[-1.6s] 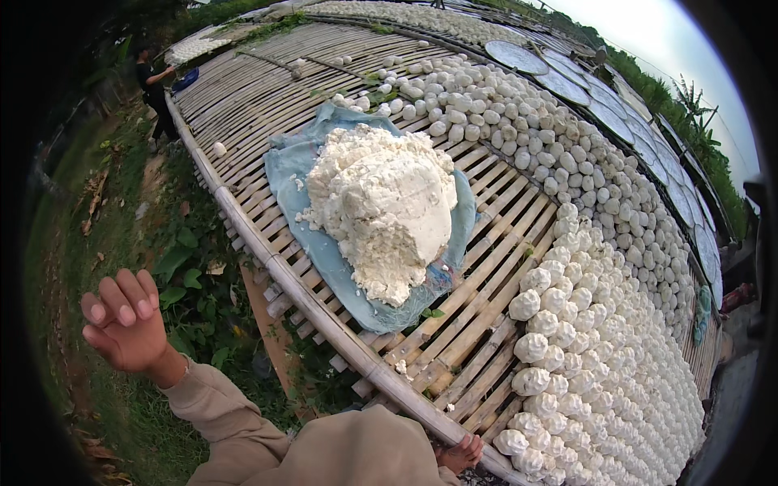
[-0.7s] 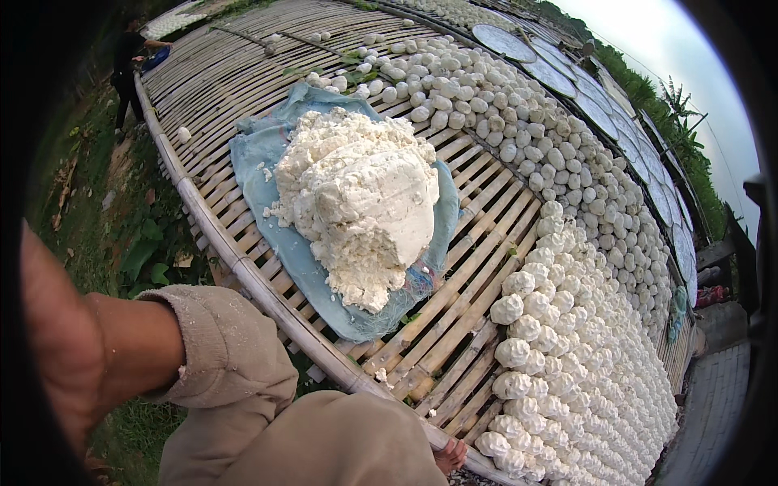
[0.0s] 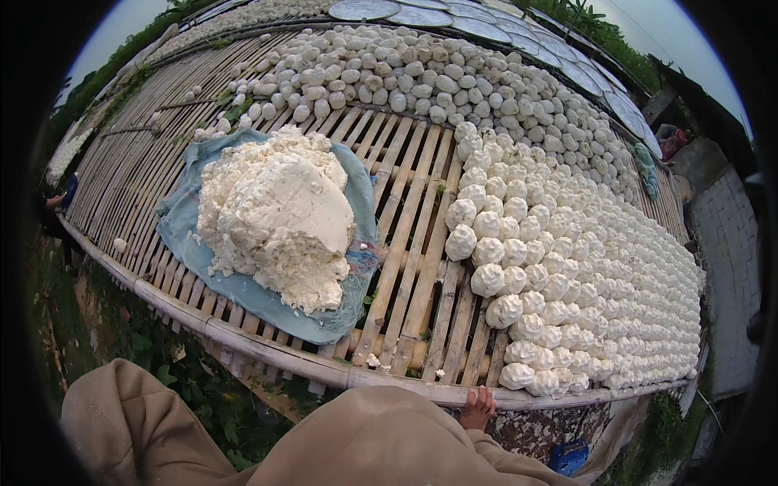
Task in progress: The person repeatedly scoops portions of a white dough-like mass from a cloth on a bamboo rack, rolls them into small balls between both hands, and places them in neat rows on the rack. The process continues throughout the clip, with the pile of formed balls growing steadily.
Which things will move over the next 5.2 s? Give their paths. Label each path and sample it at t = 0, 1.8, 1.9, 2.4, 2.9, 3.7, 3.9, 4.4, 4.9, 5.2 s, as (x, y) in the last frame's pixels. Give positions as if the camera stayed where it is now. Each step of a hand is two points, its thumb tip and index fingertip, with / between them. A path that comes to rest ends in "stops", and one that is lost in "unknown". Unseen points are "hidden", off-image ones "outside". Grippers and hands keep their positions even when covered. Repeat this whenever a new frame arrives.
white dough ball: hidden hidden hidden (323, 258) (327, 276) (303, 298) (307, 289) (331, 290) (353, 297) (365, 305)
left hand: (133, 321)/(107, 167) (59, 136)/(134, 66) (216, 166)/(250, 150) (320, 248)/(320, 238) (307, 268)/(315, 263) (287, 285)/(310, 274) (288, 283)/(315, 269) (308, 288)/(329, 277) (329, 290)/(351, 283) (338, 292)/(365, 288)
right hand: (466, 403)/(470, 393) (331, 257)/(325, 231) (328, 253)/(322, 224) (321, 265)/(319, 242) (325, 265)/(328, 258) (301, 261)/(309, 247) (307, 268)/(313, 249) (331, 278)/(336, 260) (356, 290)/(361, 270) (365, 299)/(369, 279)

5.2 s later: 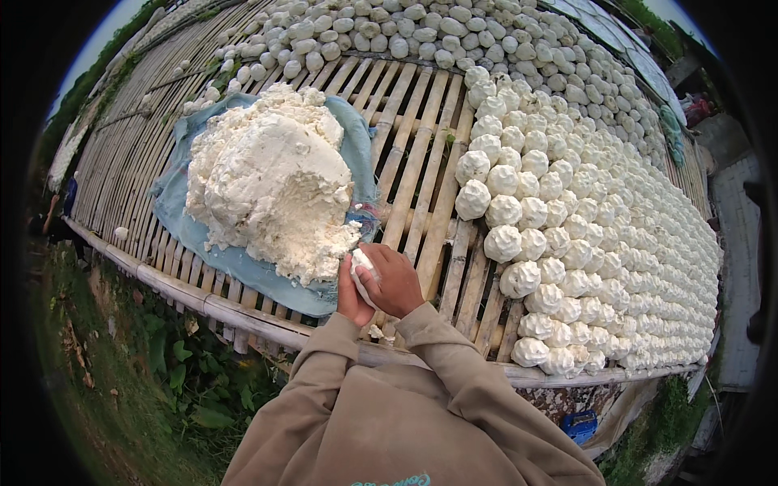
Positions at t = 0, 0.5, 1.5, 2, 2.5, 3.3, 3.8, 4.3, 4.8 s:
white dough ball: (363, 275) (434, 265) (469, 233) stops
white dough ball: hidden hidden (327, 214) (312, 223) (304, 245) (356, 257) (392, 293) (405, 317) (506, 318)
left hand: (334, 260)/(365, 253) (389, 237)/(414, 239) (321, 211)/(321, 200) (288, 222)/(303, 211) (279, 244)/(303, 229) (329, 250)/(356, 238) (360, 271)/(394, 261) (388, 289)/(416, 288) (422, 285)/(444, 283)
right hand: (361, 270)/(365, 246) (424, 267)/(451, 242) (328, 226)/(325, 198) (312, 219)/(318, 207) (291, 234)/(295, 220) (354, 246)/(360, 229) (390, 282)/(403, 257) (418, 303)/(434, 284) (495, 310)/(521, 302)

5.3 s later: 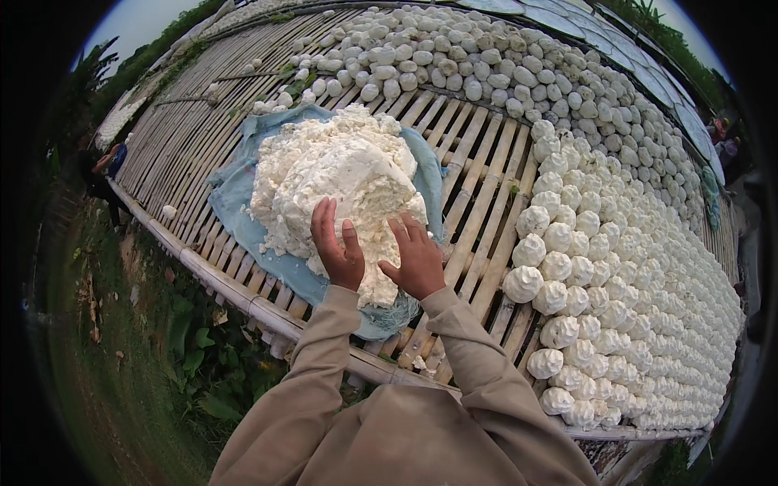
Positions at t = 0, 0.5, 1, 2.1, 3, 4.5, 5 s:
white dough ball: hidden (366, 247) (359, 245) (392, 270) (456, 289) (538, 325) (538, 325)
white dough ball: hidden hidden hidden hidden hidden (365, 225) (342, 225)
left hand: (348, 226)/(335, 207) (362, 247)/(357, 231) (324, 238)/(344, 226) (369, 263)/(397, 254) (441, 270)/(463, 281) (347, 218)/(349, 209) (312, 216)/(338, 210)
right hand: (387, 262)/(398, 223) (367, 252)/(367, 226) (362, 232)/(367, 215) (387, 262)/(399, 236) (450, 291)/(469, 273) (376, 216)/(379, 205) (335, 201)/(340, 188)

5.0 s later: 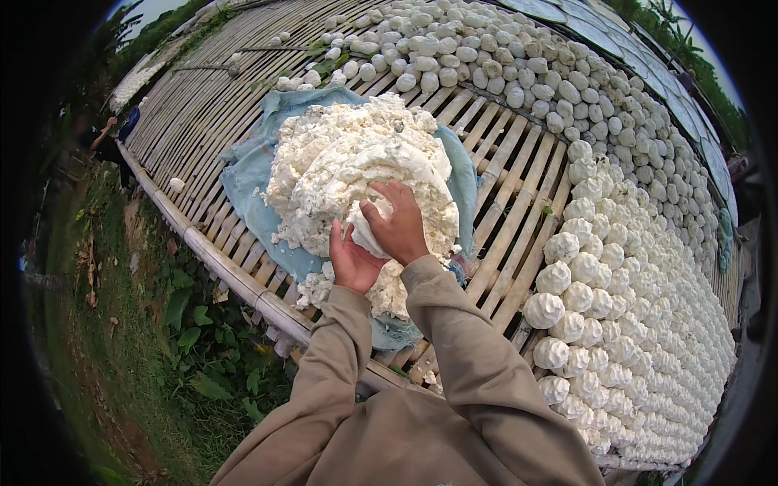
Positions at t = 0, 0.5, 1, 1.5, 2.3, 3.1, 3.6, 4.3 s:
white dough ball: (371, 231) (375, 262) (399, 270) (424, 282) (518, 349) (530, 339) stops
left hand: (337, 216)/(366, 211) (349, 250)/(376, 242) (376, 264)/(396, 254) (398, 270)/(428, 265) (489, 312)/(499, 317) (334, 286)/(320, 265) (367, 283)/(367, 275) (322, 277)/(343, 269)
right hand: (366, 205)/(373, 190) (376, 247)/(387, 229) (399, 266)/(413, 245) (420, 285)/(432, 264) (509, 345)/(534, 338) (426, 323)/(439, 294) (370, 302)/(369, 279) (353, 275)/(364, 252)

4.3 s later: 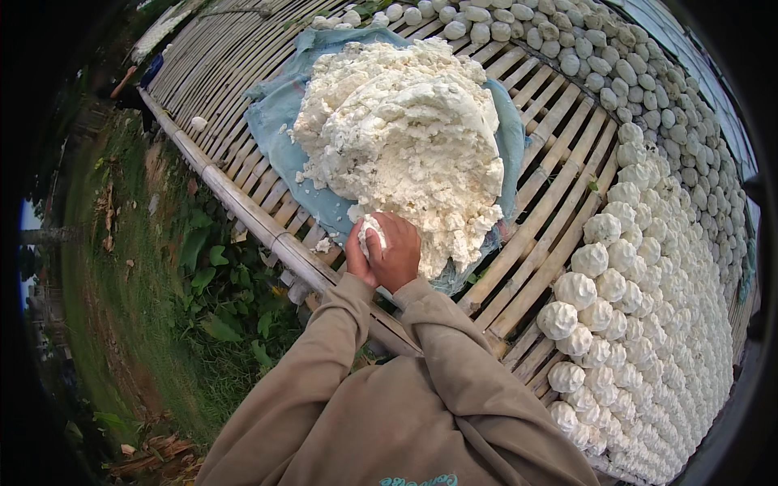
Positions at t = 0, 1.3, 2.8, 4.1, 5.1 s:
white dough ball: (371, 236) (427, 279) (546, 402) stops
white dough ball: hidden hidden hidden (357, 204) (383, 222)
left hand: (346, 222)/(371, 215) (403, 257)/(437, 255) (445, 302)/(455, 298) (333, 199)/(361, 191) (372, 212)/(406, 208)
right hand: (383, 222)/(397, 198) (445, 279)/(463, 259) (523, 366)/(555, 352) (361, 198)/(378, 176) (393, 211)/(403, 197)

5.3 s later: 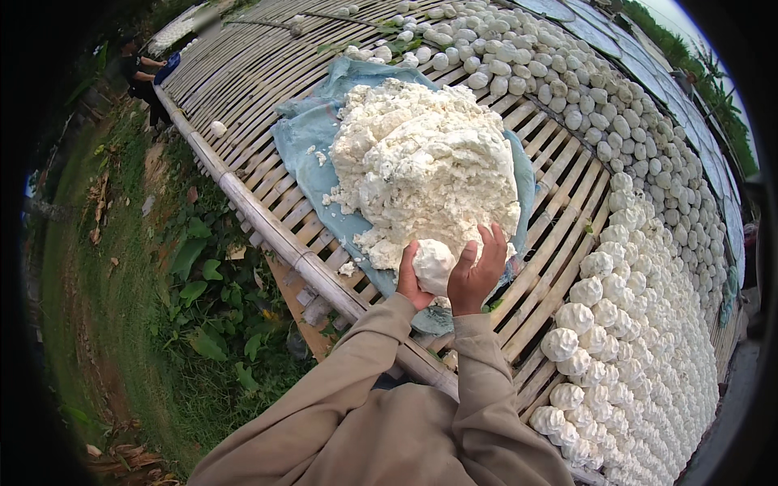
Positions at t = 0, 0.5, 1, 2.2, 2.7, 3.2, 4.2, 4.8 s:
white dough ball: (433, 266) (464, 286) (544, 382) (558, 384) stops
white dough ball: hidden hidden hidden (474, 168) (446, 222) (472, 300) (542, 367) (539, 368)
left hand: (412, 242)/(441, 244) (452, 259)/(475, 267) (525, 327)/(527, 330) (453, 157)/(470, 155) (417, 203)/(451, 204) (458, 274)/(483, 284) (539, 345)/(539, 350) (465, 251)/(463, 243)
right hand: (449, 241)/(458, 229) (484, 271)/(500, 259) (538, 377)/(557, 385) (480, 163)/(480, 154) (463, 202)/(472, 192) (487, 292)/(499, 280) (533, 361)/(556, 368) (445, 272)/(473, 251)

